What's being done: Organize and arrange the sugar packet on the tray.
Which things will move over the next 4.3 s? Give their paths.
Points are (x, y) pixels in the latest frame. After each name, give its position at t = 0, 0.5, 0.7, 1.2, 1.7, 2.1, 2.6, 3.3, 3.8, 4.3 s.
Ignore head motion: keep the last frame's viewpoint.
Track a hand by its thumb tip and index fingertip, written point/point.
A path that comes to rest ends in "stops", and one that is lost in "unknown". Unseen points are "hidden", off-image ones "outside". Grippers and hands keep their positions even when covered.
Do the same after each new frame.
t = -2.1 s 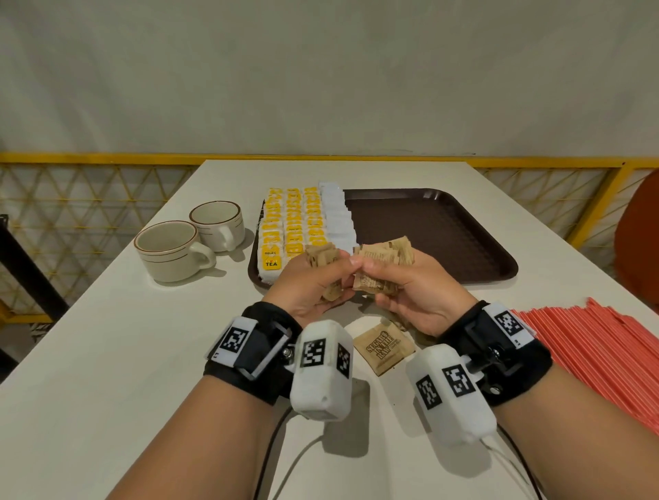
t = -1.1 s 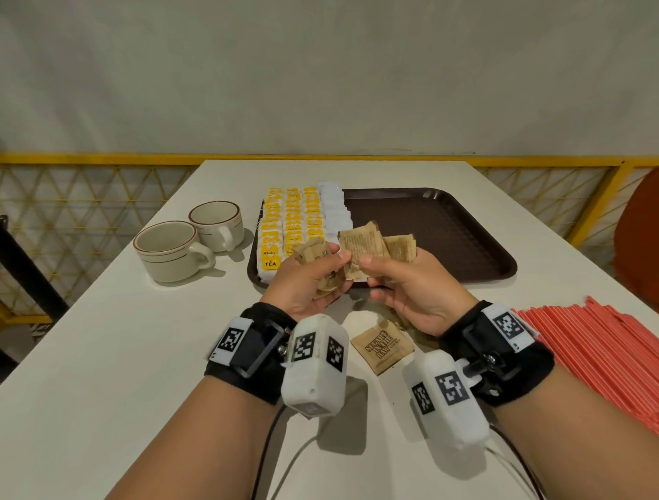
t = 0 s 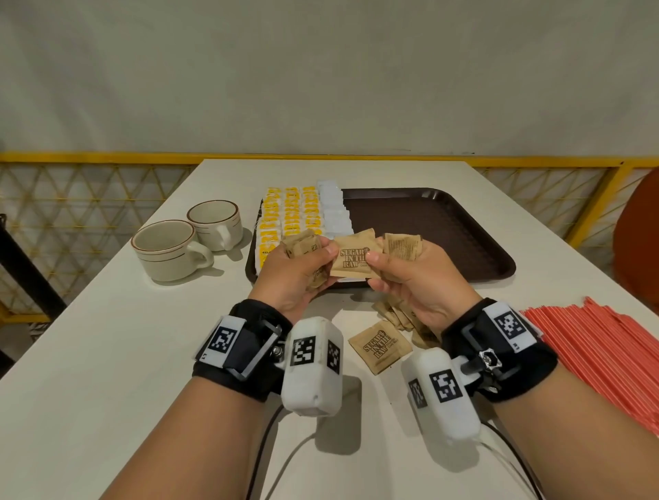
stack of brown sugar packets: (307, 253) (293, 246) (306, 253) (313, 254) (326, 258) (330, 246) (311, 255) (339, 268) (334, 261) (331, 260)
small bunch of brown sugar packets: (396, 249) (411, 244) (410, 245) (410, 245) (403, 248) (388, 254) (391, 256) hidden hidden hidden
left hand: (335, 246)/(328, 242) (323, 239)/(315, 234) (337, 240)/(336, 239) (343, 242)/(342, 238) (344, 227)/(358, 237) (363, 239)/(352, 226) (328, 229)/(332, 227) (343, 230)/(365, 242) (317, 214)/(351, 233) (322, 219)/(348, 236)
right hand: (370, 255)/(366, 244) (385, 241)/(383, 239) (383, 240)/(377, 237) (382, 239)/(370, 235) (377, 246)/(367, 250) (357, 252)/(347, 253) (376, 251)/(362, 236) (360, 257)/(353, 254) (333, 317)/(312, 222) (319, 291)/(299, 240)

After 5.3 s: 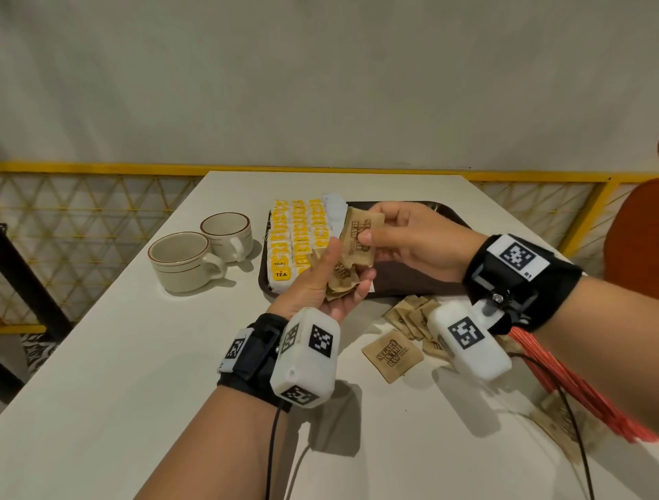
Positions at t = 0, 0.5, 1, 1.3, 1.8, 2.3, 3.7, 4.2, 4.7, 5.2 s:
stack of brown sugar packets: (340, 276) (334, 175) (354, 168) (354, 181) (353, 183) (352, 179) (337, 144) (338, 144) (340, 147) (352, 166)
brown sugar packet: (360, 236) (389, 173) (372, 177) (369, 182) (365, 188) (363, 187) (371, 158) stops
few brown sugar packets: hidden hidden hidden hidden hidden hidden (357, 163) (367, 170) (371, 168) (374, 190)
left hand: (343, 235)/(368, 250) (350, 193)/(350, 189) (360, 184)/(359, 183) (355, 191)/(350, 191) (347, 194)/(343, 188) (350, 192)/(343, 190) (357, 139)/(358, 158) (357, 165)/(348, 155) (360, 167)/(351, 157) (361, 189)/(355, 179)
right hand: (361, 241)/(356, 232) (387, 189)/(386, 184) (371, 201)/(372, 195) (368, 203)/(368, 200) (369, 211)/(373, 203) (365, 212)/(370, 203) (361, 155)/(365, 153) (365, 154)/(369, 153) (369, 169)/(365, 166) (374, 194)/(369, 188)

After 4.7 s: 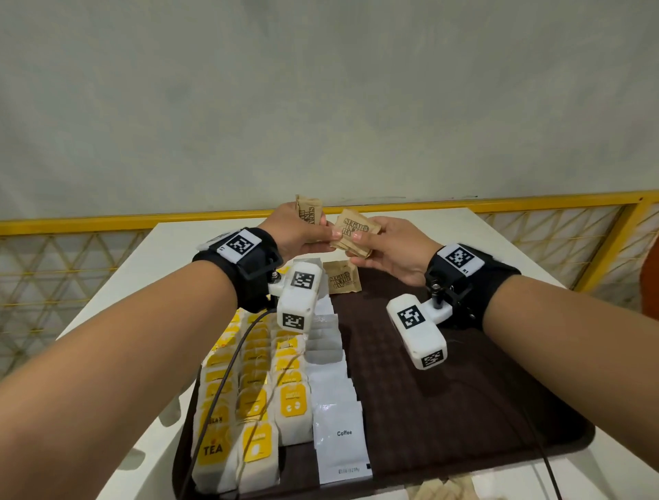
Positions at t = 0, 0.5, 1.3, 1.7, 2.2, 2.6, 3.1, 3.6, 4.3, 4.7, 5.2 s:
stack of brown sugar packets: (309, 210) (329, 230) (339, 243) (340, 249) (341, 247) (338, 238) (331, 234) (331, 240) (344, 250) (343, 246) (328, 235)
few brown sugar packets: (355, 233) (362, 260) (356, 285) (355, 286) (357, 285) (353, 288) (352, 295) (351, 292) (355, 291) (353, 290) (348, 293)
left hand: (340, 235)/(326, 224) (343, 260)/(334, 247) (336, 268)/(331, 260) (333, 278)/(327, 267) (333, 270)/(329, 259) (334, 265)/(326, 253) (332, 261)/(322, 252) (332, 268)/(322, 256) (337, 276)/(330, 265) (337, 273)/(330, 259) (330, 262)/(320, 252)
right hand: (352, 236)/(347, 230) (362, 265)/(355, 257) (362, 288)/(366, 278) (365, 288)/(368, 277) (368, 290)/(371, 280) (364, 295)/(366, 281) (360, 290)/(369, 280) (362, 288)/(367, 277) (361, 287)/(366, 277) (356, 284)/(367, 272) (355, 289)/(366, 276)

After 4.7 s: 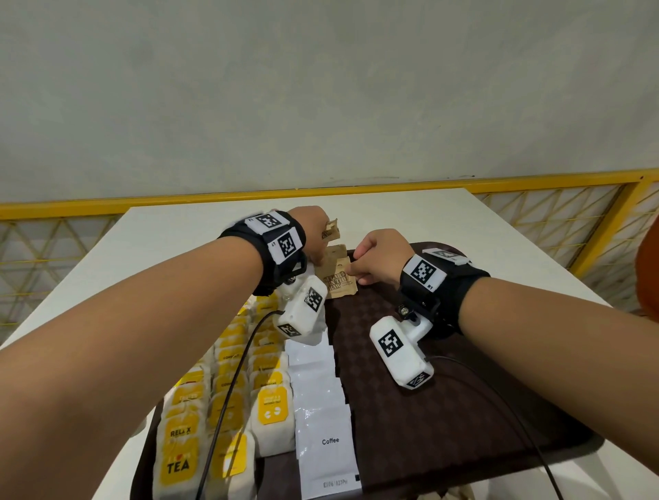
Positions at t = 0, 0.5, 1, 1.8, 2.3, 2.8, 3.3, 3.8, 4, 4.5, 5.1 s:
stack of brown sugar packets: (331, 230) (314, 218) (319, 214) (345, 225) (349, 290) (352, 299) (349, 296) (345, 296) (342, 297) (341, 300) (339, 294)
left hand: (325, 259)/(317, 245) (317, 247)/(305, 237) (328, 188)/(346, 196) (327, 212)/(330, 215) (332, 272)/(328, 272) (327, 273)/(319, 267) (322, 263)/(316, 260) (325, 272)/(315, 268) (325, 272)/(315, 267) (323, 246)/(310, 252) (313, 252)/(308, 251)
right hand: (346, 271)/(357, 258) (344, 277)/(356, 263) (336, 209)/(330, 211) (345, 215)/(346, 212) (351, 284)/(351, 277) (350, 292)/(355, 286) (343, 288)/(352, 282) (344, 292)/(353, 280) (347, 298)/(354, 281) (350, 294)/(360, 273) (352, 293)/(355, 277)

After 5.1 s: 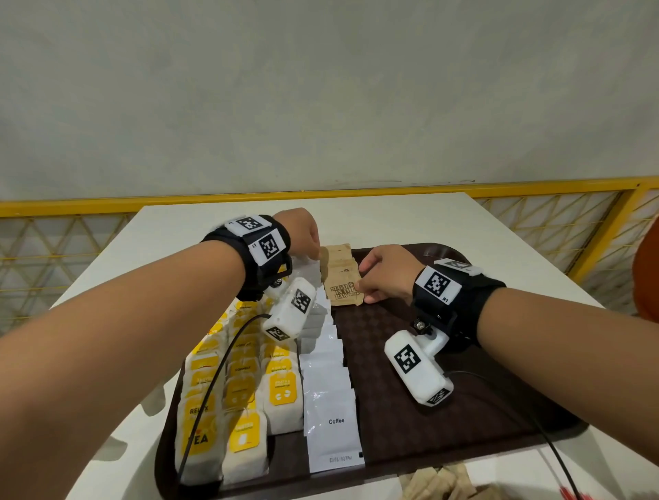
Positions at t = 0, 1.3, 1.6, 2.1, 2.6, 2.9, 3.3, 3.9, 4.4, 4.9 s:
loose bunch of brown sugar packets: (445, 485) (445, 485) (445, 485) outside outside outside outside outside outside (549, 487)
left hand: (320, 250)/(314, 250) (325, 234)/(331, 243) (379, 413)/(388, 398) outside outside outside outside outside outside outside
right hand: (356, 290)/(359, 274) (360, 237)/(356, 229) (381, 255)/(372, 245) outside outside outside outside outside outside outside/(518, 490)

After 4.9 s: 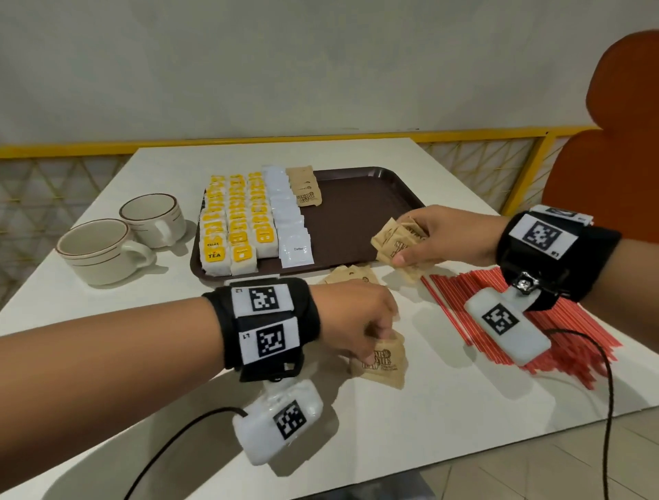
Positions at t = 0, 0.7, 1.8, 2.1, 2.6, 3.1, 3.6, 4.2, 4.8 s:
brown sugar packet: (380, 359) (326, 243) (305, 252) (309, 265) (304, 258) (283, 237) (288, 256) (298, 263) (299, 278)
loose bunch of brown sugar packets: (402, 245) (383, 217) (342, 241) (339, 242) (353, 234) (320, 258) (332, 244) (334, 241) (338, 243)
left hand: (375, 357)/(368, 341) (324, 250)/(318, 246) (289, 243)/(304, 244) (294, 244)/(310, 252) (291, 248)/(303, 237) (281, 231)/(300, 216) (287, 244)/(290, 232) (287, 249)/(306, 243) (277, 223)/(325, 261)
right hand: (395, 264)/(387, 248) (364, 212)/(349, 210) (320, 247)/(320, 227) (316, 253)/(314, 231) (332, 230)/(335, 219) (295, 254)/(288, 247) (314, 251)/(309, 236) (307, 258)/(309, 244) (313, 263)/(313, 253)

